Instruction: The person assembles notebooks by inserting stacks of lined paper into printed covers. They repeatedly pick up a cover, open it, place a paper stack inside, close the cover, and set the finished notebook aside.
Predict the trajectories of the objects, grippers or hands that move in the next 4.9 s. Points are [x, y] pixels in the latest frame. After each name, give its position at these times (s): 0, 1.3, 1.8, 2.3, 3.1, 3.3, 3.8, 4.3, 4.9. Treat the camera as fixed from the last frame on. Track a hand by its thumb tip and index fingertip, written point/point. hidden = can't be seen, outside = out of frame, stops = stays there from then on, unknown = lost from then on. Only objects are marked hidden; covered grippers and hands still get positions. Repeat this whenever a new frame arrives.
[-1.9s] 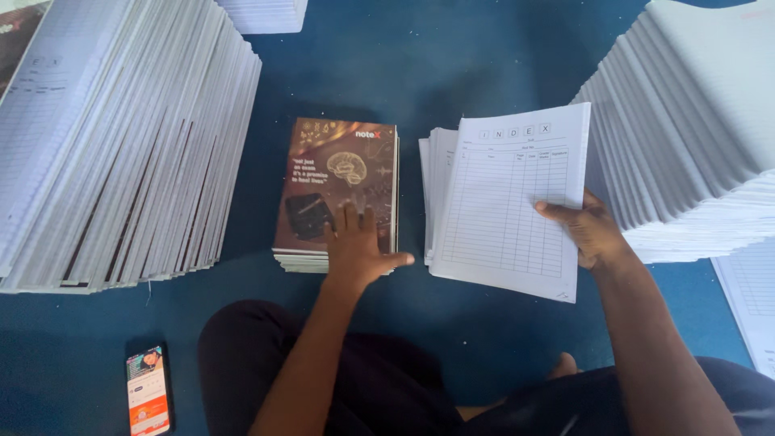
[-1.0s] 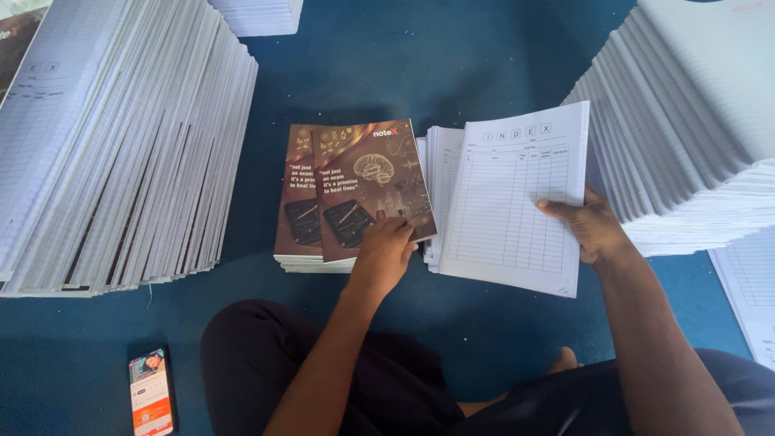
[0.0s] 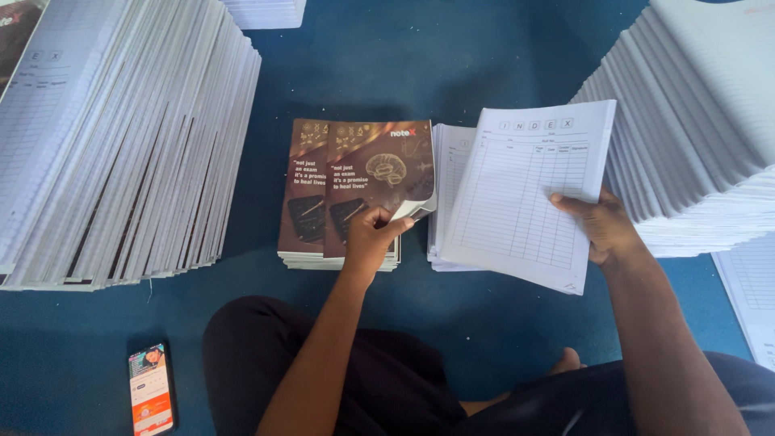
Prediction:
brown noteX notebook cover: [379, 185] [407, 190] [450, 196] [463, 200] [477, 209] [478, 209] [481, 206] [483, 194] [479, 210]
paper bundle with index page: [529, 195] [503, 203] [534, 197] [541, 182] [477, 214] [479, 213] [481, 210] [484, 203] [480, 216]
left hand: [409, 222]/[399, 230] [451, 221]/[445, 227] [476, 236]/[465, 245] [399, 196]/[400, 177] [410, 198]/[413, 177] [412, 200]/[413, 179] [415, 201]/[416, 181] [416, 200]/[419, 182] [420, 207]/[427, 198]
right hand: [550, 198]/[557, 176] [512, 209]/[519, 192] [514, 211]/[512, 196] [514, 216]/[511, 197] [516, 213]/[514, 203] [517, 216]/[515, 203] [524, 214]/[529, 203] [532, 207]/[521, 201] [517, 224]/[506, 219]

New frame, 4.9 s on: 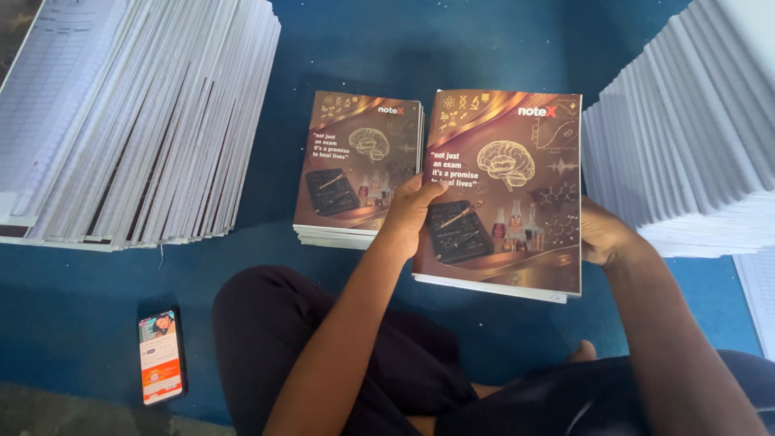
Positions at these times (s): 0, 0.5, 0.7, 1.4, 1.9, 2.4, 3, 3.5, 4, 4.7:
brown noteX notebook cover: [503, 191] [506, 183] [509, 186] [488, 153] [470, 139] [470, 41] outside [456, 24] [448, 21] outside
paper bundle with index page: [503, 197] [506, 189] [509, 192] [489, 160] [471, 147] [469, 48] [464, 7] [456, 30] [448, 28] [440, 32]
left hand: [443, 184]/[450, 176] [446, 184]/[453, 176] [453, 189]/[454, 177] [434, 162]/[436, 148] [422, 129]/[428, 123] [394, 92]/[403, 96] [388, 81]/[400, 87] [382, 81]/[394, 87] [383, 82]/[397, 91] [389, 98]/[391, 93]
right hand: [540, 208]/[527, 203] [546, 210]/[548, 189] [540, 220]/[534, 198] [588, 154]/[548, 159] [513, 164]/[505, 153] [501, 58]/[498, 55] [459, 22]/[467, 20] [443, 43]/[446, 47] [433, 52]/[431, 70] [454, 43]/[452, 58]

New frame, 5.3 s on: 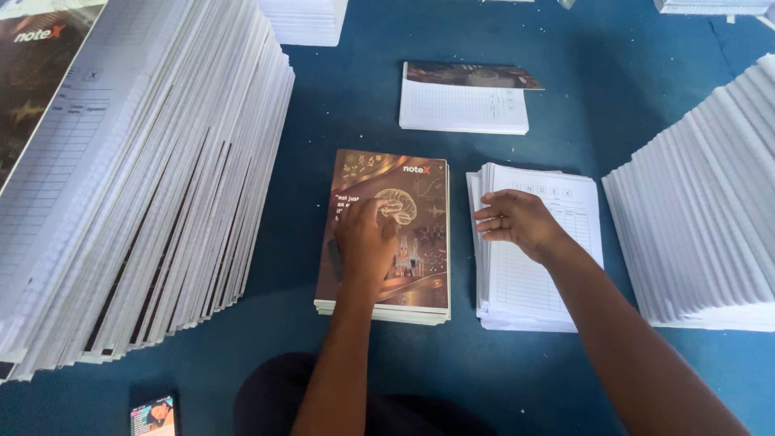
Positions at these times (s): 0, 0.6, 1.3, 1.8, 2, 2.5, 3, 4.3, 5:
brown noteX notebook cover: [470, 76] [467, 71] [468, 95] [465, 95] [466, 95] [455, 91] [443, 87] stops
paper bundle with index page: [464, 105] [464, 105] [463, 98] [461, 97] [462, 97] [452, 94] [441, 91] [451, 132] [451, 132]
left hand: [393, 219]/[384, 203] [391, 203]/[382, 188] [381, 174]/[374, 165] [380, 163]/[377, 155] [381, 162]/[377, 153] [384, 162]/[378, 151] [390, 163]/[382, 151] [353, 202]/[335, 189] [358, 223]/[338, 205]
right hand: [492, 199]/[484, 204] [496, 98]/[514, 86] [432, 109]/[450, 112] [400, 122]/[438, 94] [401, 127]/[439, 92] [434, 151]/[441, 117] [467, 152]/[448, 111] [472, 152]/[475, 111] [437, 269]/[452, 255]

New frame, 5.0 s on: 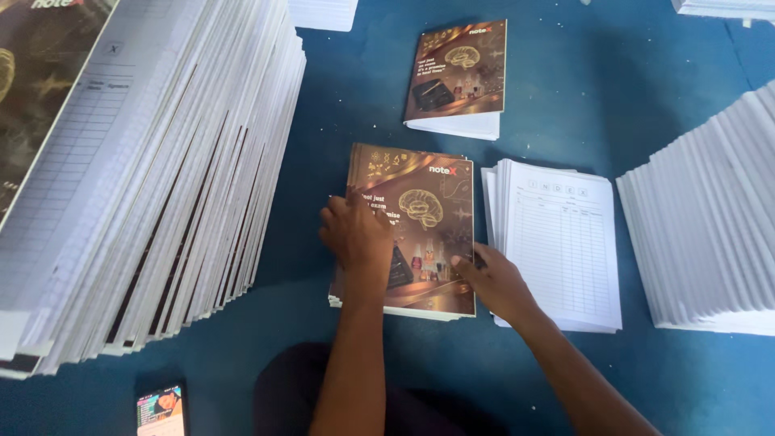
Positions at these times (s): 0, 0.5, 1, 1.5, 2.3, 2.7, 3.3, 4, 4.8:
left hand: [379, 214]/[359, 195] [487, 279]/[482, 266] [530, 345]/[531, 305] [531, 350]/[534, 308] [586, 314]/[563, 293] [631, 276]/[616, 290] [595, 280]/[595, 285] [596, 273]/[580, 280] [479, 268]/[465, 261]
right hand: [456, 262]/[467, 249] [496, 282]/[501, 255] [603, 312]/[629, 304] [621, 318]/[630, 299] [628, 295]/[621, 298] [621, 291]/[620, 288] [596, 297]/[600, 287] [615, 284]/[614, 278] [641, 304]/[637, 305]

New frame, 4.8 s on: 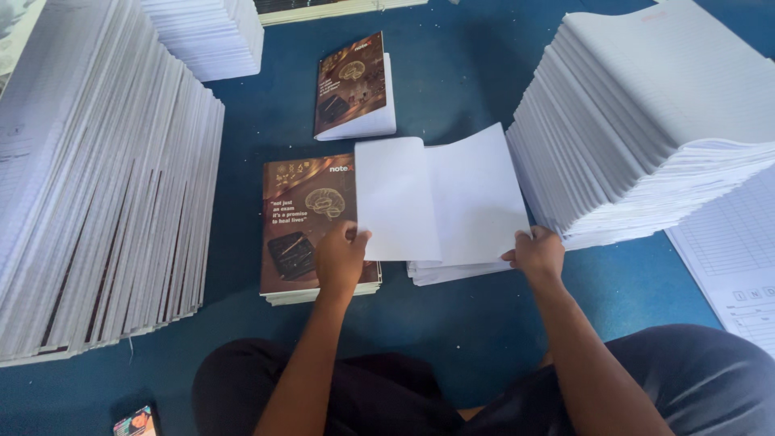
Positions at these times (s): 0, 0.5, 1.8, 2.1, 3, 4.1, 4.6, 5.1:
folded white index sheet: [438, 200] [441, 210] [455, 212] [455, 208] [455, 208] [455, 208] [414, 213] [417, 207]
folded bundle of lined paper: [676, 73] [676, 73] [702, 76] [692, 84] [621, 154] [503, 184] [510, 182] [489, 192]
left hand: [368, 232]/[358, 229] [360, 246]/[343, 231] [445, 239]/[442, 230] [518, 202]/[524, 208] [562, 192]/[571, 197] [451, 222]/[458, 219] [387, 247]/[333, 208] [386, 233]/[374, 211]
right hand: [520, 232]/[523, 235] [526, 239]/[545, 243] [676, 152]/[702, 141] [654, 168]/[680, 160] [727, 183]/[734, 201] [538, 206]/[549, 180] [538, 207]/[543, 187] [519, 212]/[526, 191]

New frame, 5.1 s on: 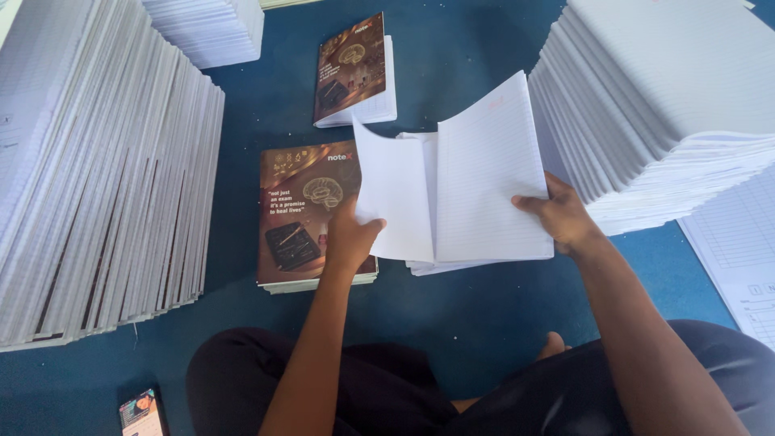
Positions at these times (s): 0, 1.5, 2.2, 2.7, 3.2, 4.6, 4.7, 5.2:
folded white index sheet: [409, 196] [465, 188] [458, 187] [454, 190] [450, 185] [445, 192] [445, 193] [432, 199]
folded bundle of lined paper: [490, 179] [468, 171] [461, 174] [458, 179] [456, 180] [452, 188] [452, 189] [440, 195]
left hand: [381, 222]/[369, 200] [402, 184]/[417, 185] [402, 182]/[410, 185] [400, 176]/[409, 179] [396, 172]/[404, 176] [393, 174]/[401, 184] [393, 173]/[401, 182] [395, 186]/[399, 188]
right hand: [517, 200]/[525, 178] [499, 200]/[502, 180] [496, 207]/[500, 178] [492, 203]/[492, 182] [490, 208]/[490, 187] [484, 221]/[487, 195] [483, 227]/[485, 195] [474, 228]/[480, 207]

